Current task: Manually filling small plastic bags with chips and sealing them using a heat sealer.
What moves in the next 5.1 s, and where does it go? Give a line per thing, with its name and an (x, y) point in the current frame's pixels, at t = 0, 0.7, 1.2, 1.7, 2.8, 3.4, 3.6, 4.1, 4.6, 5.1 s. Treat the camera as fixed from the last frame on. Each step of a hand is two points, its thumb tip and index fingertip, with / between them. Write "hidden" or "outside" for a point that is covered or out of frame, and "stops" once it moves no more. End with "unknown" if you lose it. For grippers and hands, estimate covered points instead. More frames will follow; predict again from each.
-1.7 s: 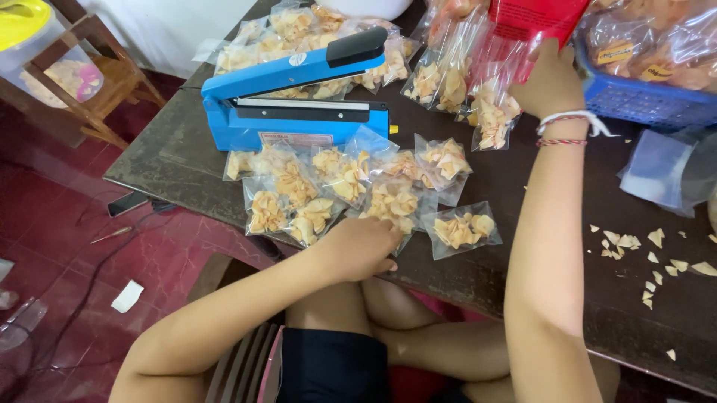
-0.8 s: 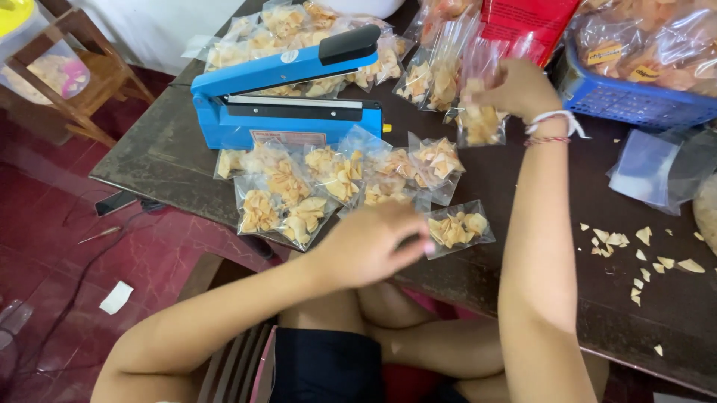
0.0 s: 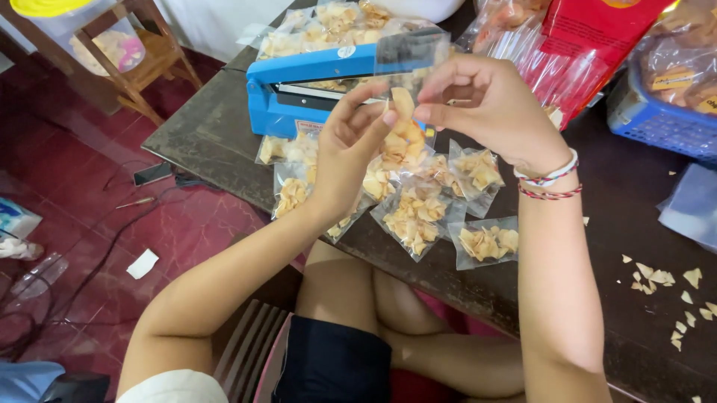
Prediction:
small clear bag of chips: (406, 118) (380, 125) (384, 134) (391, 140) (367, 137) (349, 129) stops
left hand: (392, 114)/(387, 89) (376, 105)/(378, 113) (364, 90)/(381, 85) (356, 90)/(369, 86) (364, 105)/(337, 106) (348, 104)/(319, 108) stops
right hand: (413, 114)/(422, 103) (399, 108)/(406, 109) (402, 100)/(411, 106) (415, 92)/(403, 87) (414, 66)/(420, 47) (403, 37)/(414, 56) (407, 49)/(417, 73) (410, 60)/(418, 88) (413, 62)/(409, 84) (413, 63)/(418, 90)

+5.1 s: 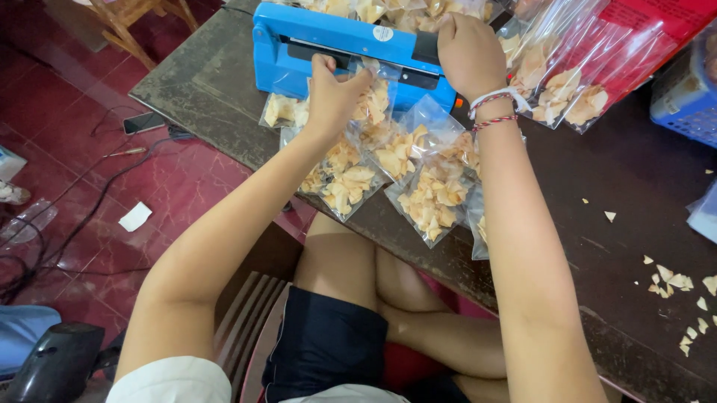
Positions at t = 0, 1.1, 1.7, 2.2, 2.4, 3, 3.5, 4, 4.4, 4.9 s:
blue heat sealer: (353, 57) (367, 40) stops
small clear bag of chips: (374, 98) (373, 98) (377, 88) (466, 163) (478, 182) (488, 197) (485, 210) (478, 186) (453, 161) (470, 173)
left hand: (369, 68)/(334, 71) (372, 66)/(337, 73) (374, 59)/(335, 67) (468, 155)/(424, 148) (480, 177)/(433, 166) (484, 206)/(437, 193) (482, 213)/(435, 205) (477, 188)/(434, 179) (459, 161)/(428, 167) (465, 222)/(462, 206)

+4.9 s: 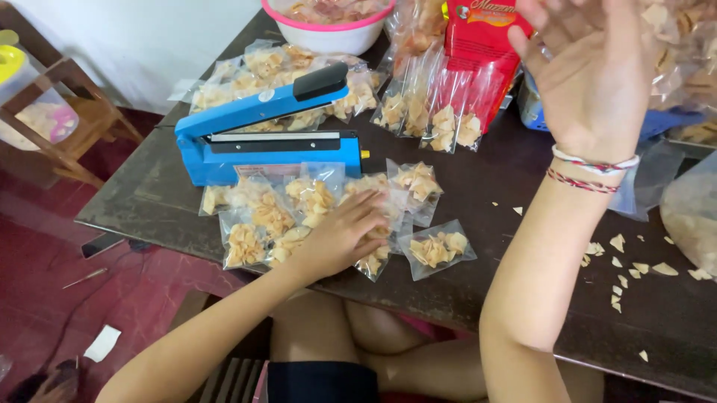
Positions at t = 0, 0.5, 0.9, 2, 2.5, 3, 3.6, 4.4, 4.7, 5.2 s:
small clear bag of chips: (383, 205) (380, 201) (369, 200) stops
small clear bag of chips: (470, 124) (471, 122) (486, 98) (345, 189) (335, 174) (317, 166) (311, 162) (308, 158) (312, 146) (298, 159)
left hand: (388, 247)/(383, 234) (390, 248)/(384, 237) (382, 222)/(385, 207) (292, 149)/(296, 151) (292, 153)/(250, 115) (260, 134)/(274, 134) (281, 142)/(262, 106) (241, 130)/(274, 118) (296, 143)/(272, 117) (284, 144)/(257, 155)
right hand: outside (502, 87)/(511, 72) (505, 78)/(505, 77) (319, 177)/(326, 166) (315, 156)/(329, 147) (310, 133)/(324, 135) (301, 101)/(315, 101) (319, 119)/(308, 122) (326, 110)/(310, 115) (315, 33)/(311, 15)

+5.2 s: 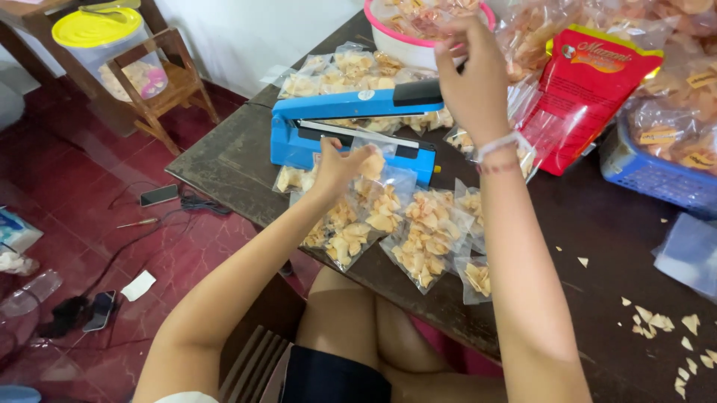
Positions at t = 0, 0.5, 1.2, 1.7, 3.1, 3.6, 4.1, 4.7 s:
blue heat sealer: (354, 127) (349, 139) (349, 141) (349, 139) (358, 126) stops
small clear bag of chips: (372, 160) (369, 160) (371, 162) (370, 162) (371, 163) (400, 164) (445, 189) (493, 179)
left hand: (370, 144)/(341, 148) (367, 143)/(337, 152) (367, 145)/(338, 155) (368, 146)/(337, 155) (368, 144)/(337, 156) (399, 156)/(364, 155) (443, 195)/(404, 184) (462, 255)/(444, 229)
right hand: (438, 48)/(440, 30) (415, 99)/(425, 120) (421, 107)/(430, 133) (421, 107)/(430, 133) (472, 42)/(494, 16) (507, 82)/(497, 75) (467, 165)/(464, 168) (511, 168)/(505, 162)

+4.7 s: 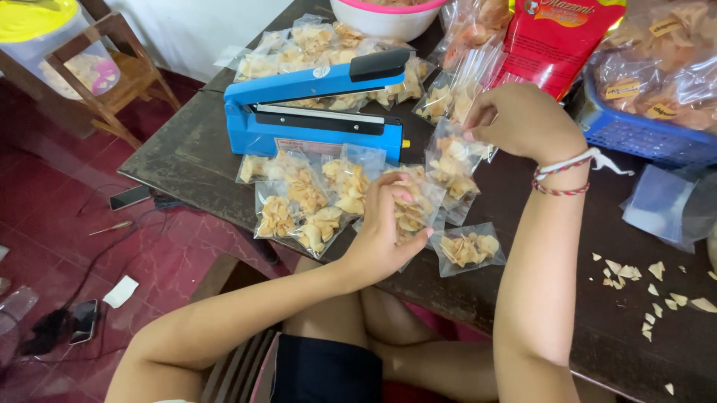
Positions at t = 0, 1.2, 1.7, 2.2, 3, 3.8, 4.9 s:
blue heat sealer: (315, 107) (315, 107) (315, 107) (315, 107) (315, 107) (315, 118) (315, 124)
small clear bag of chips: (458, 149) (425, 152) stops
small clear bag of chips: hidden (503, 105) (377, 152) (363, 149) (361, 142) (329, 150) (332, 155)
left hand: (430, 230)/(409, 206) (410, 196)/(399, 173) (365, 132)/(368, 120) (338, 113)/(338, 110) (359, 127)/(335, 104) (326, 123)/(302, 134) (327, 126)/(303, 141)
right hand: (475, 137)/(470, 130) (519, 95)/(528, 91) (392, 137)/(401, 134) (382, 111)/(399, 111) (391, 105)/(381, 110) (374, 58)/(375, 62) (382, 85)/(388, 107)

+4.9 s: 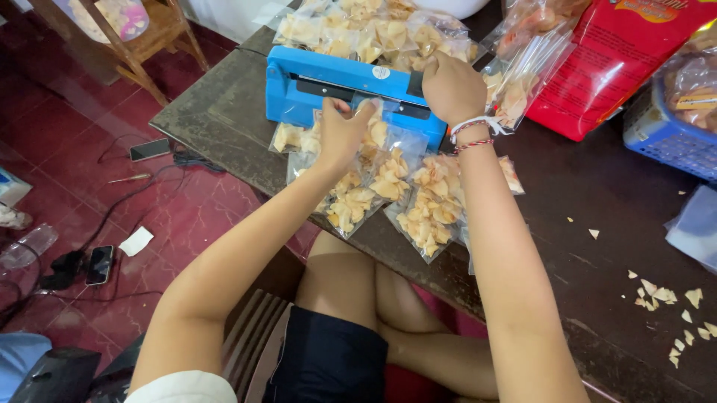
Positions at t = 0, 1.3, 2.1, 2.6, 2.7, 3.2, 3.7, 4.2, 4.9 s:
blue heat sealer: (356, 95) (357, 93) (357, 92) (361, 81) stops
small clear bag of chips: (373, 130) (375, 130) (374, 129) (374, 126) (374, 125) (386, 120) (487, 207) (489, 211) (506, 215)
left hand: (373, 99)/(345, 111) (373, 99)/(345, 112) (373, 100)/(345, 112) (373, 96)/(343, 109) (371, 95)/(342, 109) (386, 97)/(373, 113) (485, 217)/(443, 205) (490, 224)/(445, 211) (494, 229)/(447, 220)
right hand: (436, 60)/(438, 86) (438, 60)/(438, 87) (438, 57)/(441, 83) outside outside (622, 2)/outside (620, 74)/(593, 66) (506, 205)/(467, 166) (533, 179)/(515, 176)

